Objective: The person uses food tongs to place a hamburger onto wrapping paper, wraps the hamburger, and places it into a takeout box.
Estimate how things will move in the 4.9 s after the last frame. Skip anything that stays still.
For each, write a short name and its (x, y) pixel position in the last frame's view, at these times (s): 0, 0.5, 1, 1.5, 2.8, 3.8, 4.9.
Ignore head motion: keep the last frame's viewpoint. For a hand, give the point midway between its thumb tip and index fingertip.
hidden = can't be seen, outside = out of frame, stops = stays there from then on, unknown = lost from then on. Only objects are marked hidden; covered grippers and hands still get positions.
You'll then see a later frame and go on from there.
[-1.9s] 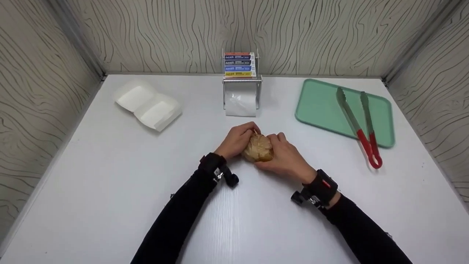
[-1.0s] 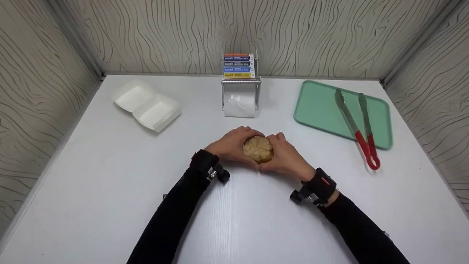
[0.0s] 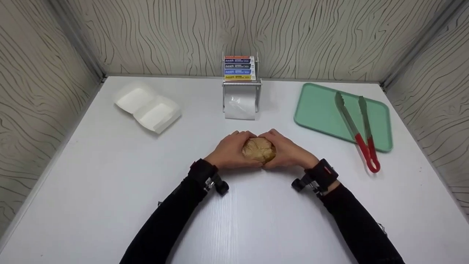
right hand: (265, 161) (264, 160) (263, 158) (267, 110) (255, 108) (257, 120) (258, 88)

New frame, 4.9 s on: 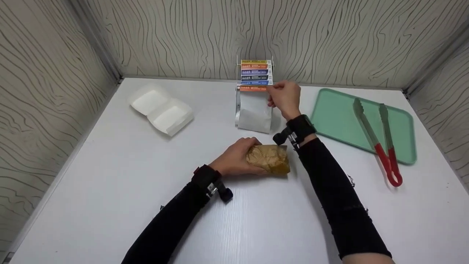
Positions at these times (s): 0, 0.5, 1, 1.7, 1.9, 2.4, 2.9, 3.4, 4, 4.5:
orange label sticker: (254, 89) (250, 84) (275, 132) (264, 136) (264, 137) (265, 140) (267, 146) (271, 149) (269, 145) (267, 142)
right hand: (273, 94) (263, 88) (280, 131) (269, 142) (269, 143) (270, 145) (272, 148) stops

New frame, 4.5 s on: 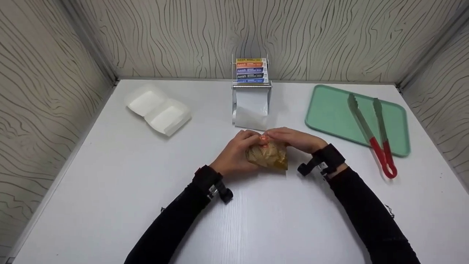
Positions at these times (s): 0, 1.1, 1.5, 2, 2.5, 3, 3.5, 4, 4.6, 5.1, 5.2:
hamburger wrapped in brown paper: (267, 153) (262, 153) (261, 152) (259, 152) stops
left hand: (270, 162) (264, 162) (264, 161) (263, 159) (261, 158) (252, 149) (255, 149) (239, 130) (158, 113) (160, 123) (161, 124)
right hand: (270, 146) (266, 162) stops

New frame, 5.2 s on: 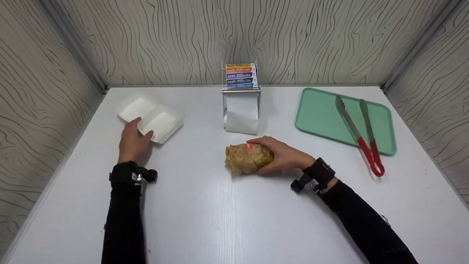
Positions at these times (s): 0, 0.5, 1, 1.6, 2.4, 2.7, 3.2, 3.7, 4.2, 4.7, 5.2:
hamburger wrapped in brown paper: (248, 158) (248, 158) (256, 164) (259, 166) (259, 166) (259, 166) (259, 165) (260, 165) (269, 162) (259, 148) (224, 153)
clamshell takeout box: (150, 118) (155, 125) (168, 139) (184, 146) (199, 160) (200, 149) (205, 149) (212, 148) (216, 150) stops
orange label sticker: (248, 146) (248, 146) (255, 152) (258, 153) (258, 153) (258, 153) (258, 153) (259, 153) (269, 149) (261, 136) (225, 140)
left hand: (151, 131) (152, 134) (164, 148) (182, 155) (197, 164) (198, 157) (196, 153) (198, 145) (203, 149) (203, 150) unknown
right hand: (258, 165) (259, 165) (266, 171) (268, 172) (269, 173) (269, 173) (268, 173) (270, 173) (278, 169) (266, 158) (235, 161)

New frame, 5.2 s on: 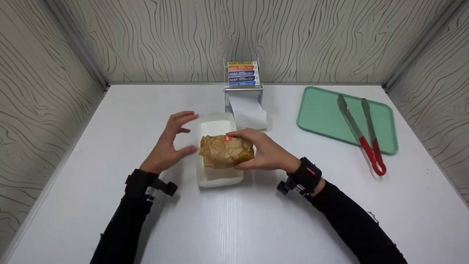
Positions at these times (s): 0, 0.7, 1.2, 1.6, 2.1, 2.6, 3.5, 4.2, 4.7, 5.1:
hamburger wrapped in brown paper: (226, 151) (219, 163) (221, 166) (221, 166) (220, 166) (220, 169) (221, 169) (248, 168) (249, 164) hidden
clamshell takeout box: (218, 149) (218, 149) (218, 149) (218, 149) (221, 150) (220, 152) (219, 150) (247, 150) (250, 149) (251, 161)
orange label sticker: (227, 138) (218, 153) (220, 155) (219, 155) (220, 155) (219, 157) (220, 158) (247, 156) (249, 152) hidden
right hand: (237, 159) (234, 170) (237, 166) (239, 167) (241, 171) (240, 169) (242, 164) (269, 157) stops

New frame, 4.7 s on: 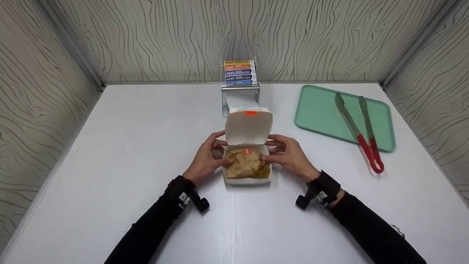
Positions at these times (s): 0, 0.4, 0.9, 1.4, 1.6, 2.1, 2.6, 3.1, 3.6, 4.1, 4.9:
clamshell takeout box: (248, 148) (248, 160) (247, 161) (249, 161) (250, 160) (249, 161) stops
left hand: (236, 153) (239, 155) (236, 154) (236, 162) (241, 170) (241, 170) (239, 170) (241, 172) (238, 170) (234, 171) (233, 169)
right hand: (269, 154) (270, 155) (271, 157) (270, 154) (269, 154) (270, 160) (271, 161) (268, 170) (266, 169) (268, 168) (266, 172)

